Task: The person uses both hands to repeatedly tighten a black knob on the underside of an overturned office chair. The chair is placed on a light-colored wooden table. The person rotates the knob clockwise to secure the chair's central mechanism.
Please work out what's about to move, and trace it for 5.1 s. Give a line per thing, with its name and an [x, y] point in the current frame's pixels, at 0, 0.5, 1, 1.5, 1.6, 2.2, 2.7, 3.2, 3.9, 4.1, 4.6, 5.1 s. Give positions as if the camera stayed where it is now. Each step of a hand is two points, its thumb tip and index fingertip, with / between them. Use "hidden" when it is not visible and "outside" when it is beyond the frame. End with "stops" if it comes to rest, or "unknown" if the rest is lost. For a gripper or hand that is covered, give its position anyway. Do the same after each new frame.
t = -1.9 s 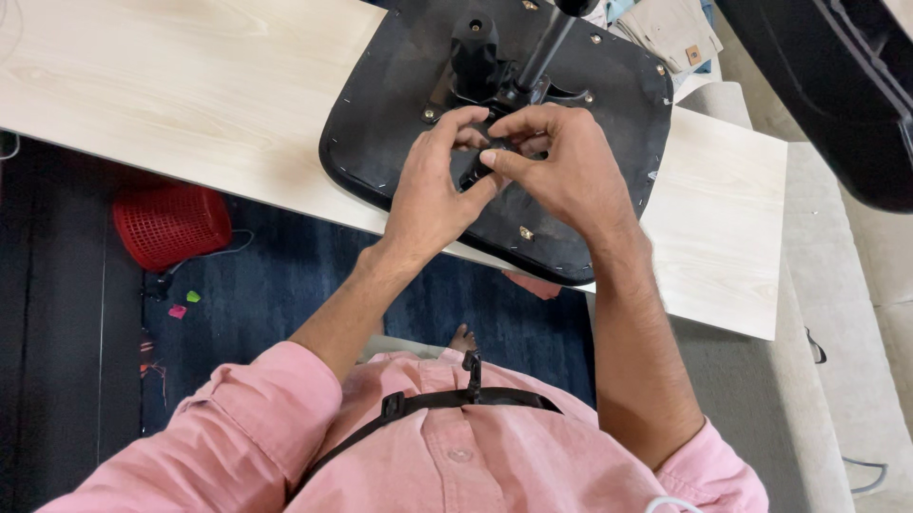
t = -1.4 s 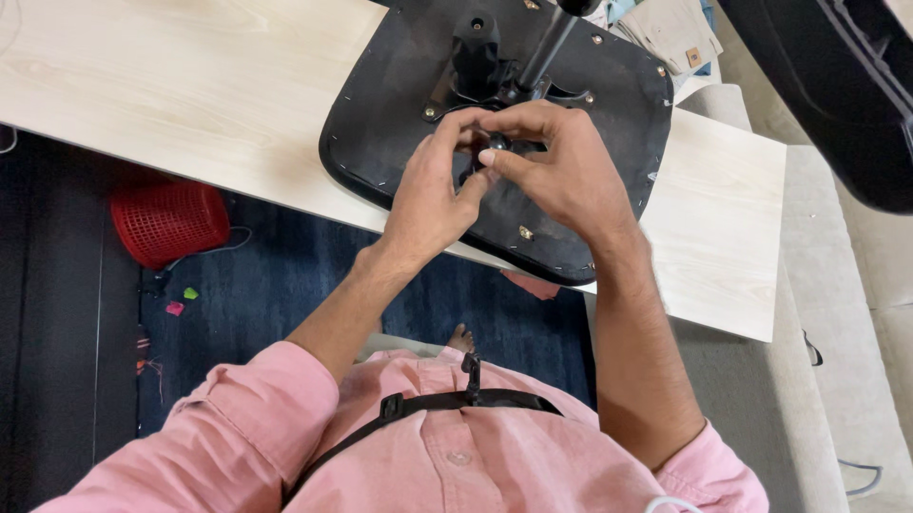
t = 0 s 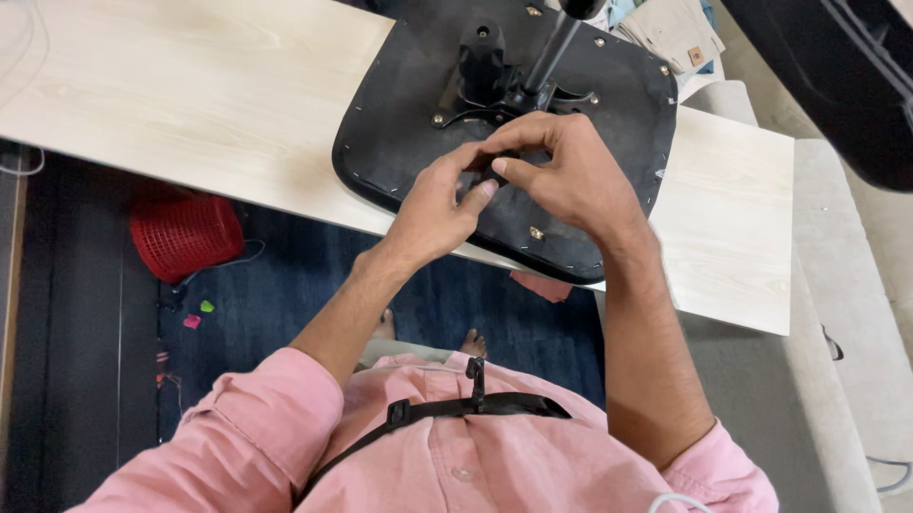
left hand: [498, 185]/[496, 144] [499, 187]/[489, 146] [494, 188]/[466, 133] [494, 200]/[471, 120] [498, 196]/[474, 122] [488, 195]/[469, 122] [493, 185]/[476, 119] [496, 203]/[476, 111] [497, 200]/[480, 116] [498, 204]/[472, 120] [491, 197]/[476, 125] [476, 191]/[478, 142]
right hand: [498, 164]/[485, 143] [484, 173]/[473, 139] [479, 163]/[474, 137] [475, 177]/[472, 143] [471, 178]/[476, 154] [475, 180]/[478, 157] [479, 181]/[463, 147] [478, 187]/[464, 153] [477, 179]/[470, 149] [481, 180]/[483, 160] [473, 176]/[479, 151] [472, 179]/[465, 144]

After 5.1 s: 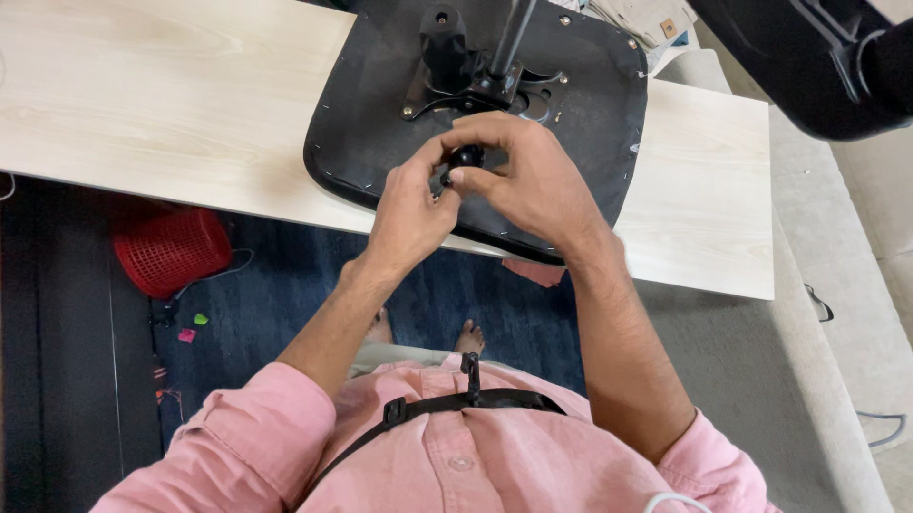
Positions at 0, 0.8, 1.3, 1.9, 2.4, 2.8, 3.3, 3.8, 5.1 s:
black knob: [462, 161] [457, 169] [463, 174] [460, 182] [467, 193] [464, 190] [465, 191] [471, 179] [464, 192]
left hand: [460, 187]/[459, 138] [468, 194]/[452, 161] [466, 191]/[454, 164] [475, 210]/[470, 166] [494, 215]/[467, 182] [493, 222]/[465, 176] [488, 213]/[454, 173] [484, 205]/[469, 168] [490, 209]/[463, 164]
right hand: [452, 176]/[443, 142] [444, 182]/[451, 156] [452, 198]/[446, 164] [474, 194]/[477, 168] [470, 173]/[493, 175] [465, 171]/[472, 167] [470, 172]/[483, 163] [461, 194]/[456, 161] [463, 185]/[475, 169]

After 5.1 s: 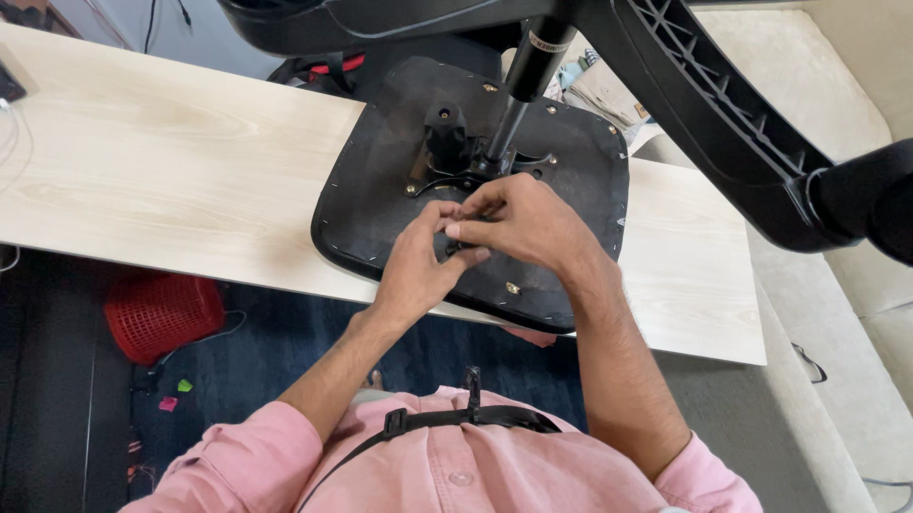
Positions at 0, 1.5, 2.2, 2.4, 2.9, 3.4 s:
black knob: [459, 239] [459, 235] [464, 224] [463, 234] [469, 222] [470, 224]
left hand: [484, 254]/[459, 214] [480, 258]/[463, 208] [477, 246]/[466, 192] [489, 246]/[467, 204] [485, 247]/[464, 197] [478, 245]/[467, 184]
right hand: [458, 233]/[469, 218] [464, 225]/[472, 210] [459, 230]/[446, 208] [467, 223]/[479, 211] [463, 229]/[470, 194] [458, 236]/[447, 210]

